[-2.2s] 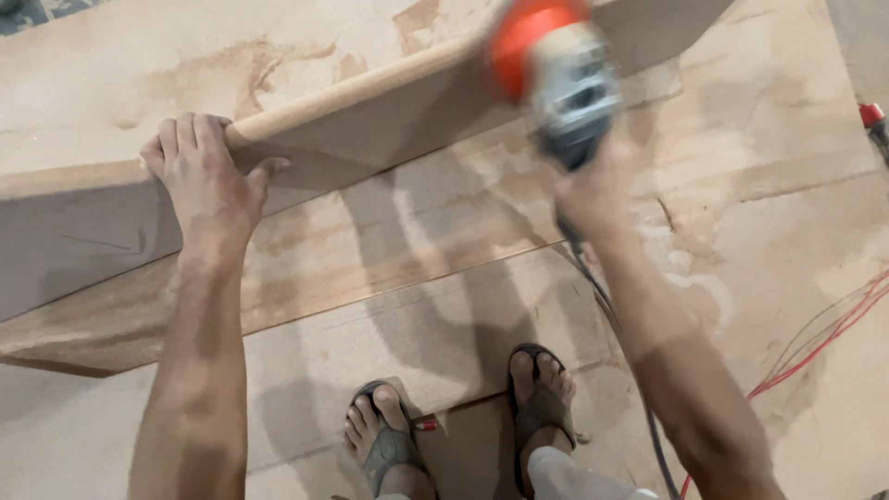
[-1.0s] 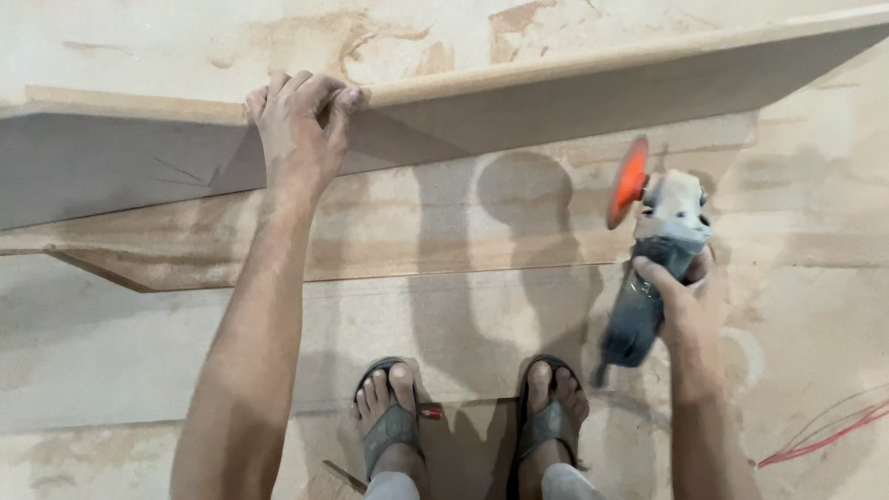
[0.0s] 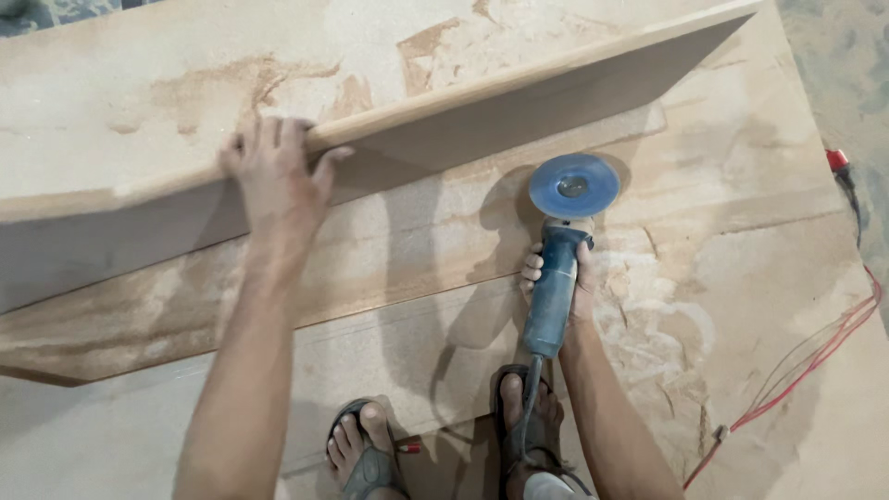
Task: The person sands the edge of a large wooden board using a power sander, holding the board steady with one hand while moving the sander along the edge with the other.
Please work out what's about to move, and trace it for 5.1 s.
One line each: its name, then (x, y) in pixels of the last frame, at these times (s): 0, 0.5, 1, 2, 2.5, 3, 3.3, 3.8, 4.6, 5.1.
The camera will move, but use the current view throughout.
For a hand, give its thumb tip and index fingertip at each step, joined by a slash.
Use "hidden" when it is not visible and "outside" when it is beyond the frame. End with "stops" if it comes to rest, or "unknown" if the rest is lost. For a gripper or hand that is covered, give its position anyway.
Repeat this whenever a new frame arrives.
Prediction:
power sander with orange disc: (564, 243) (563, 242) (626, 226) (498, 150) (684, 113) (484, 146) (612, 113) (569, 127) (705, 126) (482, 165)
long wooden board with angled end: (389, 150) (300, 183) (328, 174) (315, 170) (294, 174) (309, 172) (304, 171) (298, 177) (287, 208) (290, 202)
left hand: (351, 155)/(311, 127) (248, 197)/(187, 170) (365, 170)/(330, 135) (376, 161)/(340, 127) (353, 170)/(317, 132) (371, 164)/(337, 128) (362, 165)/(328, 129) (346, 170)/(311, 137) (350, 193)/(320, 167) (353, 186)/(322, 160)
right hand: (591, 246)/(541, 247) (581, 246)/(547, 240) (640, 241)/(606, 216) (506, 202)/(545, 165) (646, 149)/(683, 119) (504, 196)/(538, 152) (593, 160)/(631, 118) (558, 178)/(601, 135) (671, 157)/(710, 127) (508, 217)/(536, 177)

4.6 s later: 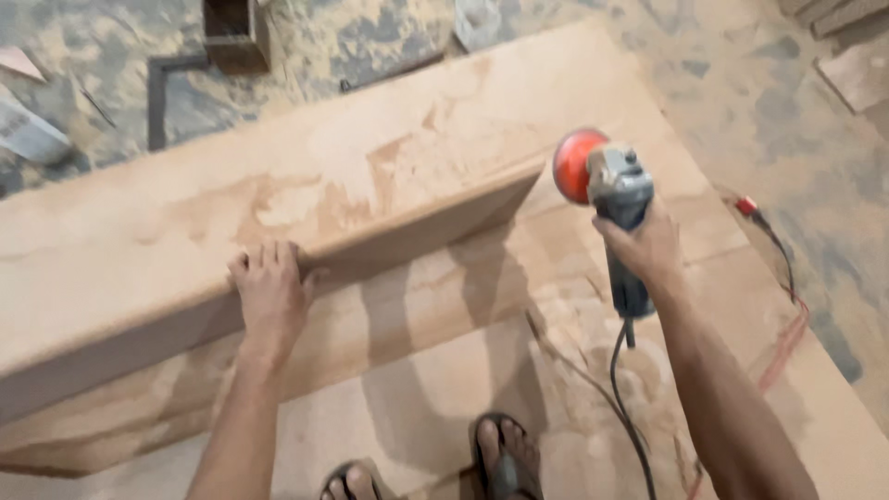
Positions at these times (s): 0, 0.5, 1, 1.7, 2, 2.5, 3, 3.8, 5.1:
power sander with orange disc: (615, 194) (434, 243) (611, 173) (422, 233) (542, 185) (570, 173) (414, 217) (534, 201) (437, 203)
long wooden board with angled end: (267, 294) (269, 289) (274, 279) (270, 276) (266, 273) (269, 267) (261, 265) (269, 257) (270, 252)
left hand: (324, 274)/(295, 256) (326, 269)/(297, 250) (323, 264)/(296, 246) (320, 259)/(291, 240) (316, 258)/(289, 238) (316, 258)/(289, 236) (306, 255)/(280, 233) (306, 242)/(270, 208) (312, 239)/(277, 205)
right hand: (592, 221)/(621, 194) (461, 285)/(480, 249) (595, 204)/(627, 178) (449, 273)/(469, 233) (540, 222)/(559, 174) (556, 203)/(572, 180) (439, 256)/(464, 220) (521, 242)/(559, 199) (442, 244)/(469, 211)

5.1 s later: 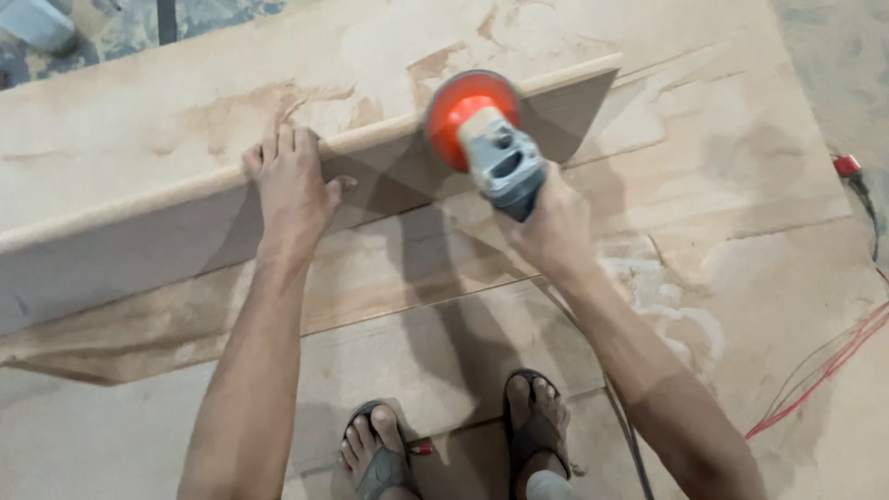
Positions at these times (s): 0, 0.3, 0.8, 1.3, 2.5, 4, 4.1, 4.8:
power sander with orange disc: (495, 153) (482, 155) (690, 116) (510, 157) (485, 154) (640, 133) (601, 134) (530, 139)
long wooden board with angled end: (306, 194) (306, 191) (311, 193) (313, 189) (313, 177) (304, 192) stops
right hand: (496, 201)/(531, 164) (484, 208)/(517, 167) (651, 150)/(689, 129) (502, 208)/(541, 167) (473, 206)/(521, 164) (594, 172)/(639, 143) (568, 181)/(608, 151) (518, 194)/(557, 157)

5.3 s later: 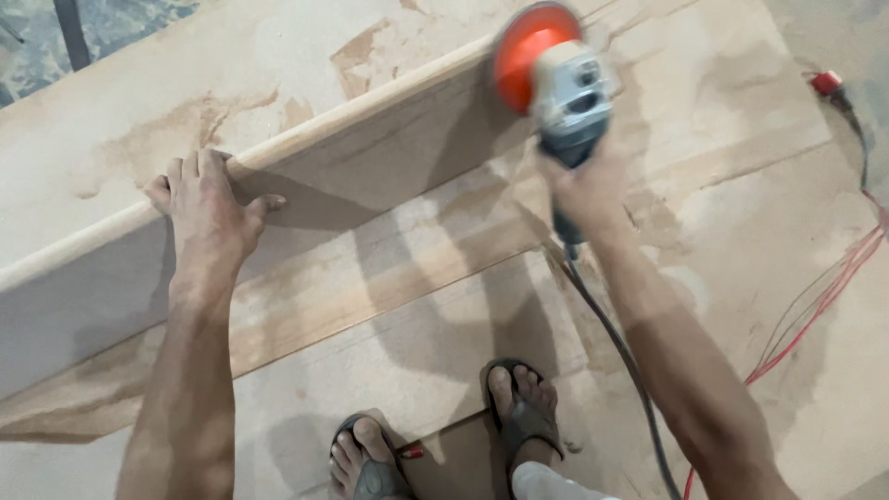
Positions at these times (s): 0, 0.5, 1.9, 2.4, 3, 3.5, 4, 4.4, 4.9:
power sander with orange disc: (564, 100) (553, 103) (483, 173) (467, 132) (502, 113) (517, 95) (512, 99) (431, 129) (582, 92)
long wooden board with angled end: (239, 222) (232, 225) (213, 233) (205, 233) (202, 234) (196, 237) (201, 231) (205, 229) (192, 239)
left hand: (281, 203)/(226, 162) (281, 205)/(224, 163) (252, 202)/(200, 172) (250, 200)/(194, 172) (248, 200)/(192, 170) (244, 202)/(189, 172) (248, 198)/(194, 169) (249, 196)/(193, 166) (230, 209)/(177, 179)
right hand: (531, 149)/(568, 112) (526, 153)/(565, 121) (479, 221)/(510, 188) (468, 188)/(500, 150) (485, 164)/(523, 127) (499, 149)/(533, 107) (499, 151)/(529, 116) (442, 186)/(468, 130) (548, 147)/(582, 118)

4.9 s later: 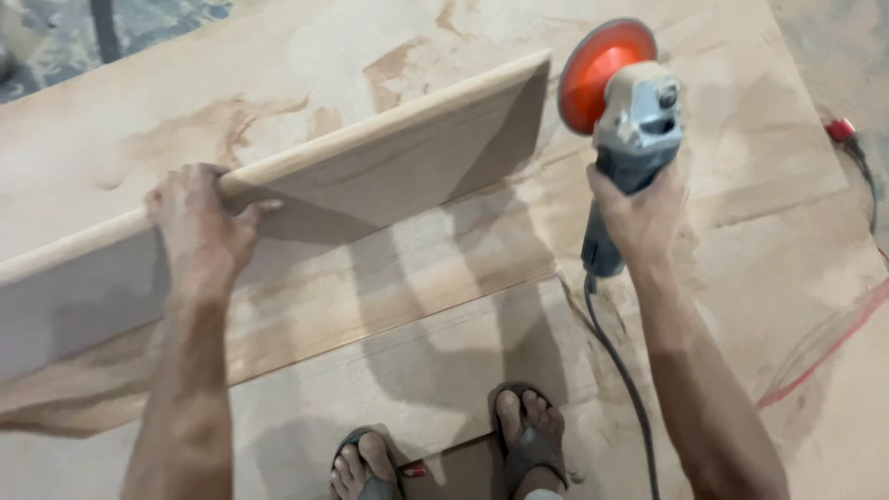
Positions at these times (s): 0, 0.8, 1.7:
power sander with orange disc: (631, 122) (544, 132) (403, 196)
long wooden board with angled end: (236, 232) (258, 222) (256, 223)
left hand: (275, 206)/(229, 174) (301, 211)/(259, 179) (302, 209)/(258, 178)
right hand: (592, 173)/(628, 147) (528, 188)/(568, 155) (424, 246)/(448, 196)

